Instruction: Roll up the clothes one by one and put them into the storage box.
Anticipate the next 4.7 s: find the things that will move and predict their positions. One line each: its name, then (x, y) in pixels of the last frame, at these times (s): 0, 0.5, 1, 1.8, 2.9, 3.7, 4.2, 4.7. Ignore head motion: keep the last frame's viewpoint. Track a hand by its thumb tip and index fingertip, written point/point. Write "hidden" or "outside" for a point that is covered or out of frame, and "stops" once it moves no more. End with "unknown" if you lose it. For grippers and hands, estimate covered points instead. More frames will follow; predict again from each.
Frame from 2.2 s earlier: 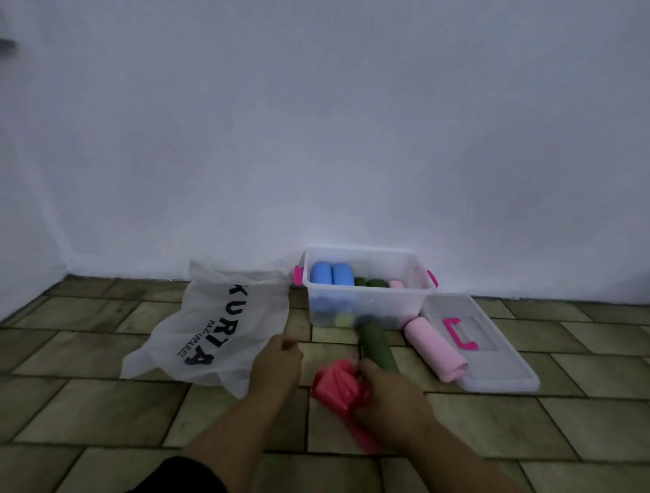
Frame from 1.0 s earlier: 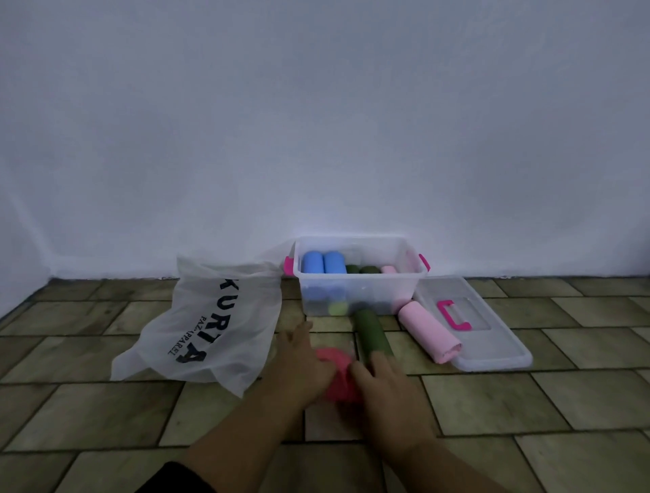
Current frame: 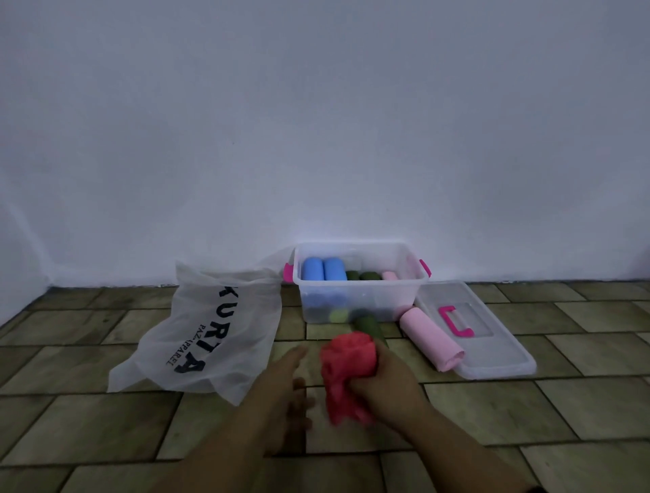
red cloth: (347, 371) (312, 373) (302, 352) (314, 380) (324, 401) (329, 402) stops
left hand: (309, 345)/(310, 364) (294, 315)/(269, 295) (344, 337)/(347, 377) (348, 343)/(347, 371) (321, 418)/(328, 413) (314, 419)/(332, 402) (333, 426)/(332, 400) (326, 402)/(325, 384)
right hand: (347, 384)/(345, 354) (327, 457)/(329, 423) (294, 418)/(328, 355) (333, 441)/(316, 397) (360, 424)/(343, 422) (343, 409)/(334, 399) (339, 412)/(330, 391) (341, 402)/(332, 379)

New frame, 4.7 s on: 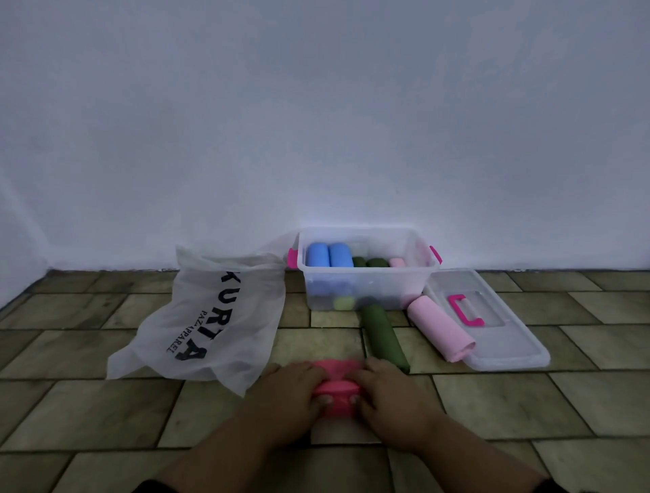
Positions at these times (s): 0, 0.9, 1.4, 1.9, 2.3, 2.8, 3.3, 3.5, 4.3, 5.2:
red cloth: (337, 389) (343, 395) (372, 306) (362, 257) stops
rolled dark green cloth: (383, 338) (383, 338) (383, 338) (383, 338) (383, 338) (383, 338) (350, 348) (340, 349) (403, 235) (378, 257)
left hand: (332, 392)/(330, 374) (339, 366)/(313, 339) (363, 277)/(350, 260) (350, 262)/(335, 250) (349, 262)/(335, 250) (349, 259)/(334, 247) (356, 353)/(349, 351) (351, 347)/(343, 351) (358, 259)/(342, 249) (356, 261)/(344, 258)
right hand: (347, 393)/(338, 369) (344, 383)/(348, 386) (369, 305)/(380, 298) (358, 260)/(370, 259) (360, 268)/(368, 266) (386, 291)/(391, 295) (352, 361)/(367, 351) (342, 364)/(360, 361) (397, 229)/(407, 229) (397, 245)/(394, 242)

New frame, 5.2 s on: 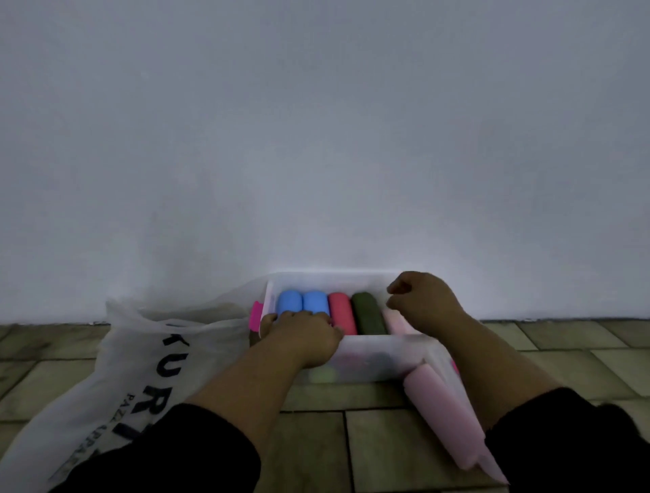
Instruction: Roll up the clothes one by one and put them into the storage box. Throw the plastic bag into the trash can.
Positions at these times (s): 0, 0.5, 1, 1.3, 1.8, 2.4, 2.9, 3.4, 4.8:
rolled light pink cloth: (445, 417) (442, 419) (345, 466) (365, 428) (401, 300) (390, 303) (392, 305) (394, 310) (394, 310)
white printed plastic bag: (142, 386) (142, 386) (142, 386) (142, 386) (142, 386) (142, 386) (142, 386) (142, 386) (329, 458)
left hand: (339, 323)/(324, 315) (332, 323)/(326, 303) (351, 431)/(368, 442) (364, 386)/(348, 369) (344, 313)/(328, 309) (344, 320)/(330, 323) (346, 320)/(331, 327) (258, 374)/(224, 332) (357, 481)/(253, 418)
right hand: (390, 302)/(387, 297) (421, 403)/(437, 373) (329, 436)/(355, 442) (367, 435)/(376, 414) (406, 286)/(414, 273) (376, 326)/(377, 324) (377, 312)/(378, 324) (366, 332)/(366, 311) outside

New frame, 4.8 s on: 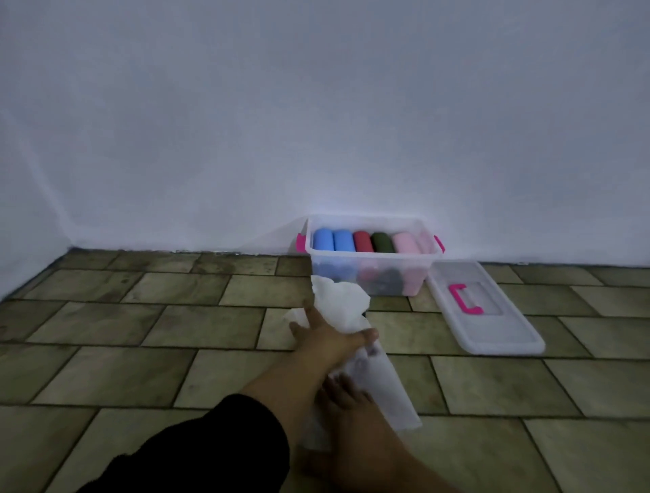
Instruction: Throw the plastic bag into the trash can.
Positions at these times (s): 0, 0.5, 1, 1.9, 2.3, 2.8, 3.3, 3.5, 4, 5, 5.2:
white printed plastic bag: (350, 356) (382, 388) (388, 383) outside outside outside outside outside outside hidden hidden
left hand: (373, 329)/(303, 299) (395, 352)/(385, 318) (416, 331)/(432, 345) unknown
right hand: (294, 454)/(300, 386) (398, 343)/(410, 317) (418, 400)/(431, 341) outside outside outside outside outside outside outside (593, 463)/(623, 417)

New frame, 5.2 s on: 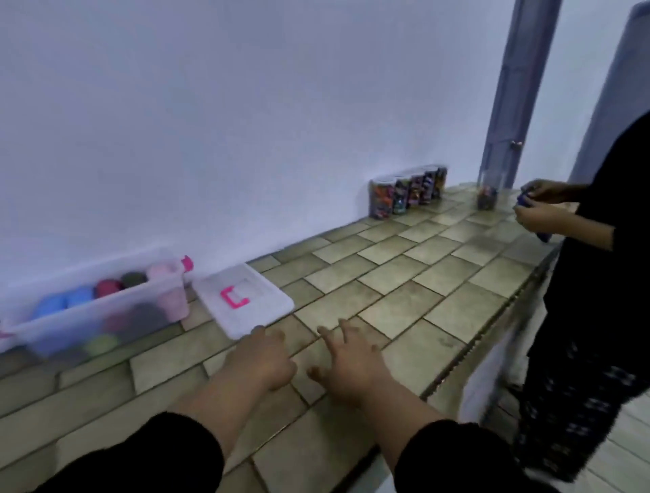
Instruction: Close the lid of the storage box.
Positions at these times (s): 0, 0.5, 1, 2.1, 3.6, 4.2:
clear box lid with pink handle: (243, 298) (243, 298) (245, 294) (108, 286) (114, 291) (115, 292)
left hand: (294, 363)/(283, 342) (253, 412)/(244, 378) (252, 340)/(229, 328) (28, 298)/outside (22, 287)/outside (22, 285)/outside
right hand: (308, 366)/(321, 324) (282, 386)/(307, 357) (270, 302)/(302, 297) (152, 244)/(162, 244) (163, 244)/(182, 248) (160, 244)/(176, 246)

